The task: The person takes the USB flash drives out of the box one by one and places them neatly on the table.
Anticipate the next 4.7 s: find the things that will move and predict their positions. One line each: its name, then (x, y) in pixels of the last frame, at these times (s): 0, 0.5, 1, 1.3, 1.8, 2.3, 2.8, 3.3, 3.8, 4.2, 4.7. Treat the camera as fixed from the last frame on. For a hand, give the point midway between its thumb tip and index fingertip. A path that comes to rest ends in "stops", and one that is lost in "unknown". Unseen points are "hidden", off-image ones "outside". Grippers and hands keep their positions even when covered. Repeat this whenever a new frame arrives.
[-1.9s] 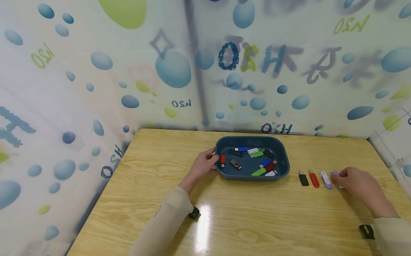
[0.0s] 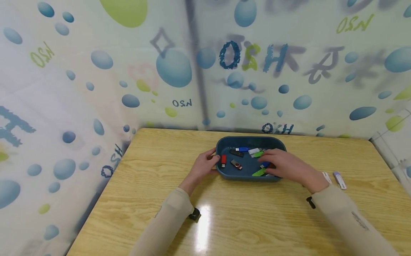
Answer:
green USB flash drive: (259, 172) (259, 172) (259, 172) (255, 168) (254, 169) (252, 167) (261, 161) (279, 159) (303, 159) (319, 158) (337, 163)
right hand: (259, 168) (255, 172) (253, 172) (250, 170) (249, 173) (247, 170) (257, 164) (275, 162) (298, 162) (315, 162) (334, 166)

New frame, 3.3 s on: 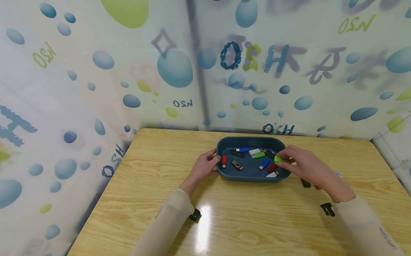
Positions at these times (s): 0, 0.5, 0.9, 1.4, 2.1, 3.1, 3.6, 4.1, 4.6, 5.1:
green USB flash drive: (279, 159) (304, 160) (319, 159) (338, 164) (350, 173) hidden hidden (352, 182) stops
right hand: (275, 163) (299, 163) (316, 162) (335, 167) (351, 177) unknown

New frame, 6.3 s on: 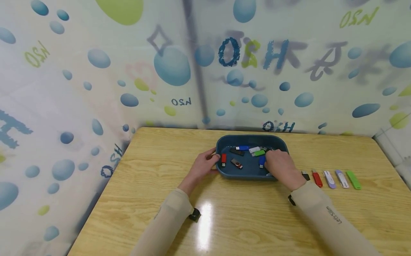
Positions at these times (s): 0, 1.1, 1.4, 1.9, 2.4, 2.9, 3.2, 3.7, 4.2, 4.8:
dark red USB flash drive: hidden (277, 152) (289, 152) (312, 165) (316, 181) (313, 191) (312, 192) (312, 193) (313, 199) (313, 199)
right hand: (266, 164) (271, 154) (282, 154) (305, 167) (310, 183) (308, 193) (308, 194) (307, 197) (301, 178) (269, 167)

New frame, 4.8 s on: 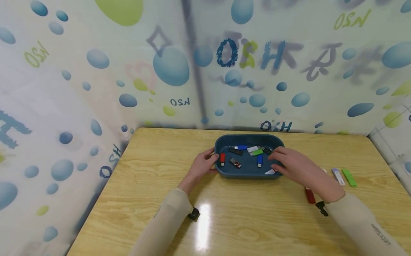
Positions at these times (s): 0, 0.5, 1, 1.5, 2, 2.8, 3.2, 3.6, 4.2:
white USB flash drive with red end: (270, 171) (270, 171) (269, 172) (266, 166) (265, 165) hidden hidden (275, 154) (301, 160)
right hand: (267, 166) (263, 172) (265, 172) (263, 164) (265, 161) (264, 161) (263, 158) (270, 157) (293, 160)

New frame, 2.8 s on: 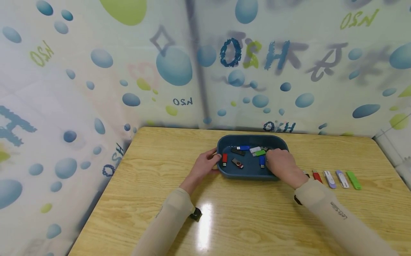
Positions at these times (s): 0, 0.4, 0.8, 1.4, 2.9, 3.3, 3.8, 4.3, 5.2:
white USB flash drive with red end: hidden hidden (278, 155) (305, 161) (324, 198) stops
right hand: (266, 162) (266, 159) (273, 158) (296, 161) (319, 194) (319, 195) (320, 196) (312, 175) (263, 162)

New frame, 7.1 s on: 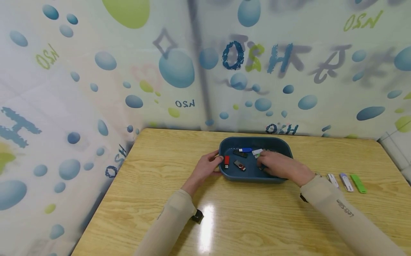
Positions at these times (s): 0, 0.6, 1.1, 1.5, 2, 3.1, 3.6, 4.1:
blue USB flash drive: (263, 166) (266, 165) (276, 163) (287, 166) (303, 172) (337, 187) (342, 193) (343, 203)
right hand: (258, 170) (261, 168) (269, 166) (280, 169) (295, 174) (331, 189) (337, 194) (339, 202)

